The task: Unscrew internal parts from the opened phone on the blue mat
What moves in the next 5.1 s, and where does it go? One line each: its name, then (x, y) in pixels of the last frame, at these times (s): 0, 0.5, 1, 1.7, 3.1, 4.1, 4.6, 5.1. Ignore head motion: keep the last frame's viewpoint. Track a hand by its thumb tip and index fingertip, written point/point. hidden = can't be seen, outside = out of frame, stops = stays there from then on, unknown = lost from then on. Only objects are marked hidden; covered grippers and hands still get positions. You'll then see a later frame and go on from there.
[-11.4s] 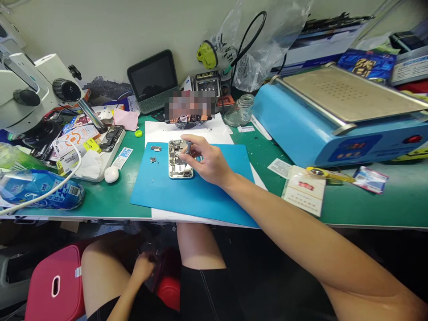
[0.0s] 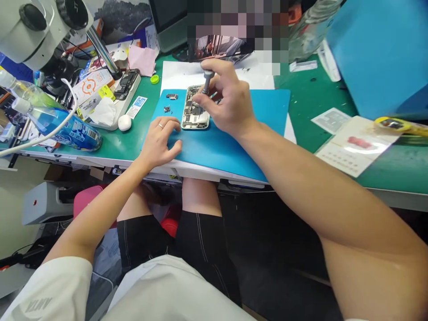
gray precision screwdriver: (206, 87) (208, 87) (209, 90) (208, 89) (195, 77) (186, 85) stops
left hand: (178, 142)/(180, 134) (176, 143)/(179, 138) (180, 144)/(183, 140) (172, 143)/(177, 139) (193, 147)/(190, 128) (169, 123)/(181, 114) unknown
right hand: (190, 99)/(198, 70) (193, 99)/(201, 69) (192, 102)/(202, 72) (194, 97)/(203, 67) (189, 95)/(189, 58) (183, 99)/(181, 68) (183, 102)/(179, 72) (183, 100)/(180, 73)

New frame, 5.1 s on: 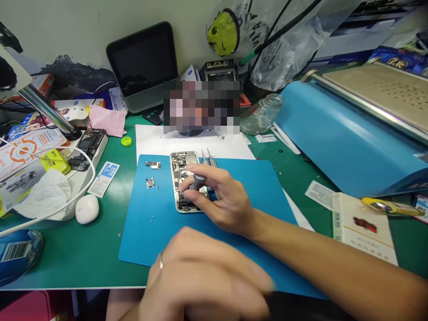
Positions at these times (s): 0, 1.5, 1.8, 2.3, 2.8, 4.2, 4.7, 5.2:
gray precision screwdriver: (196, 184) (200, 189) (204, 190) (195, 194) (194, 195) (188, 200) (187, 201) (188, 195)
left hand: (212, 260)/(210, 227) (216, 248)/(207, 220) (214, 246)/(209, 228) (213, 246)/(209, 228) stops
right hand: (187, 194)/(184, 169) (190, 199)/(190, 179) (192, 199)/(193, 180) (186, 203)/(183, 186) (185, 203)/(182, 186) (183, 207)/(179, 191) (182, 208)/(178, 192) (188, 200)/(179, 183)

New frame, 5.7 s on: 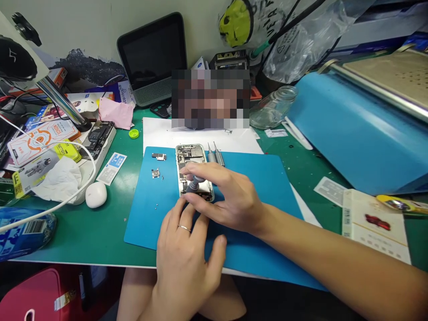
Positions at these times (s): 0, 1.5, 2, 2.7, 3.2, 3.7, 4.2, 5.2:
gray precision screwdriver: (194, 185) (201, 175) (201, 178) (210, 172) (209, 167) (208, 168) (204, 168) (203, 170)
left hand: (216, 232)/(209, 209) (218, 233)/(210, 209) (219, 232)/(206, 207) (177, 216)/(168, 196) stops
right hand: (188, 193)/(183, 171) (191, 184)/(194, 156) (193, 187)/(198, 158) (205, 177)/(216, 148) (199, 176)/(208, 148) (198, 175)/(206, 148) (195, 174)/(201, 149) (192, 179)/(195, 154)

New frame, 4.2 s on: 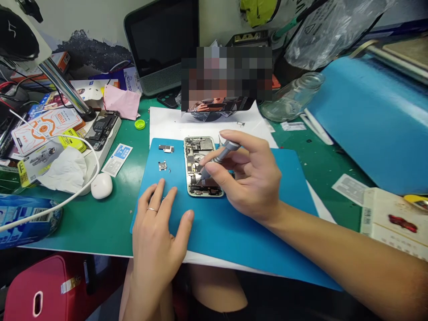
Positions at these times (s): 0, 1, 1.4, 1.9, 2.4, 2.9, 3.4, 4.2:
gray precision screwdriver: (217, 159) (216, 162) (215, 162) (221, 160) (253, 140) (244, 157) (240, 157) (239, 157)
left hand: (186, 210)/(175, 188) (186, 210)/(176, 188) (186, 210)/(176, 188) (182, 209)/(169, 179) (180, 209)/(165, 176) (238, 235)/(233, 208) (237, 233)/(229, 205) (243, 236)/(231, 207)
right hand: (206, 166)/(215, 138) (203, 171)/(210, 143) (203, 172)/(209, 142) (209, 169)/(219, 137) (252, 139)/(235, 139) (255, 153)/(237, 159) (256, 152)/(235, 159) (228, 160)/(218, 144)

